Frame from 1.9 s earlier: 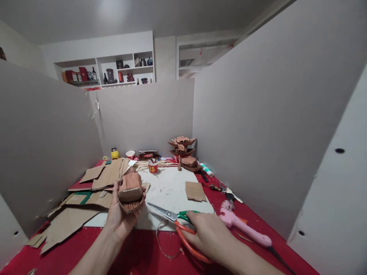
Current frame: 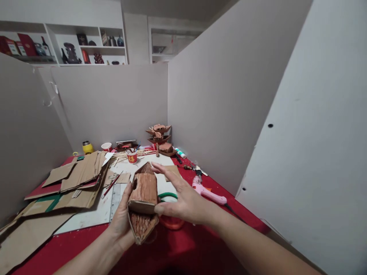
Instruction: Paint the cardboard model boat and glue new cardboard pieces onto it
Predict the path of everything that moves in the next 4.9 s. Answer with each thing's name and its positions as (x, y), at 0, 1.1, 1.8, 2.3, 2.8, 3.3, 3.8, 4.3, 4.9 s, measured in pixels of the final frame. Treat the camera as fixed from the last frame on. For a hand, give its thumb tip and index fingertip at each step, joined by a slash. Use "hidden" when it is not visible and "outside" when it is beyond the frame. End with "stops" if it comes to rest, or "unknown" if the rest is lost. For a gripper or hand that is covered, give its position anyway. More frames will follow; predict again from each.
brown cardboard model boat: (143, 200) (141, 181) (146, 171) (145, 175) (145, 173) (143, 174) (147, 173) (147, 168) (147, 168)
small cardboard square with one green side: (123, 178) (123, 178) (123, 178) (123, 178) (123, 178) (123, 178) (123, 178) (129, 176) (138, 171)
left hand: (135, 183)/(153, 188) (131, 179)/(148, 185) (121, 172)/(133, 173) (131, 177)/(132, 175) (141, 184)/(136, 175) (143, 193)/(139, 177) (145, 187)/(142, 176) (132, 178)/(129, 174) (138, 164)/(137, 166)
right hand: (152, 211)/(151, 164) (150, 191)/(145, 161) (162, 171)/(156, 166) (155, 184)/(151, 183) (168, 175)/(159, 169) (165, 172)/(159, 168) (183, 157)/(175, 154) (174, 164)/(168, 161) (167, 169)/(162, 170)

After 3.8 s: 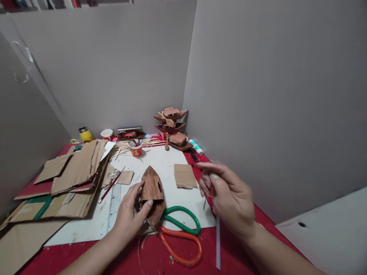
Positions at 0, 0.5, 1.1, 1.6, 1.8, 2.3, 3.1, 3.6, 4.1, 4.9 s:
small cardboard square with one green side: (125, 177) (130, 175) (140, 182) (165, 187) (157, 197) (156, 200) (156, 194) (156, 195) (151, 186) (132, 175)
left hand: (149, 201)/(145, 183) (133, 180)/(130, 174) (139, 175)/(138, 173) (142, 196)/(134, 212) (147, 209)/(137, 224) (148, 203)/(147, 202) (146, 195)/(147, 199) (147, 197)/(147, 201) (141, 190)/(142, 191) (129, 179)/(129, 172)
right hand: (210, 174)/(197, 167) (194, 184)/(185, 179) (181, 187)/(174, 185) (175, 190)/(176, 197) (169, 199)/(170, 206) (166, 201)/(168, 208) (167, 189)/(165, 191) (165, 190)/(161, 192) (174, 181)/(172, 179) (184, 184)/(183, 166)

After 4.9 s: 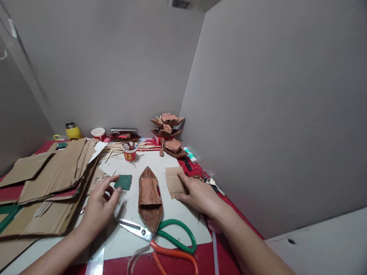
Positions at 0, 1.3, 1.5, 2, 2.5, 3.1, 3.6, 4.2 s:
creased brown cardboard rectangle: (175, 181) (174, 172) (174, 171) (147, 191) (151, 194) (151, 194) (151, 195) (140, 184)
left hand: (121, 188)/(121, 179) (127, 198)/(131, 195) (136, 202)/(139, 191) (138, 190)/(135, 189) (143, 190)/(144, 185) (144, 202)/(148, 198) (144, 203)/(147, 201) (133, 187)/(130, 194)
right hand: (178, 194)/(178, 174) (169, 158)/(172, 159) (181, 158)/(184, 160) (161, 201)/(162, 204) (162, 206)/(163, 210) (162, 206)/(163, 212) (161, 203)/(163, 207) (177, 231)/(175, 226)

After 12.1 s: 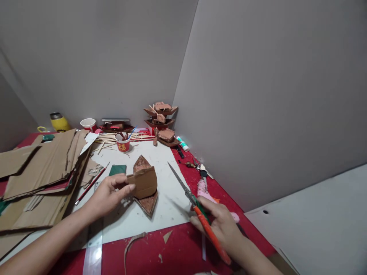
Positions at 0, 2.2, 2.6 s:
scissors with green and orange handles: (196, 205) (197, 199) (186, 206)
creased brown cardboard rectangle: (143, 183) (143, 180) (143, 190)
left hand: (135, 186)/(133, 194) (135, 185)/(142, 178) (133, 192)/(145, 183)
right hand: (189, 217)/(201, 220) (198, 216)/(207, 205) (190, 229)/(186, 211)

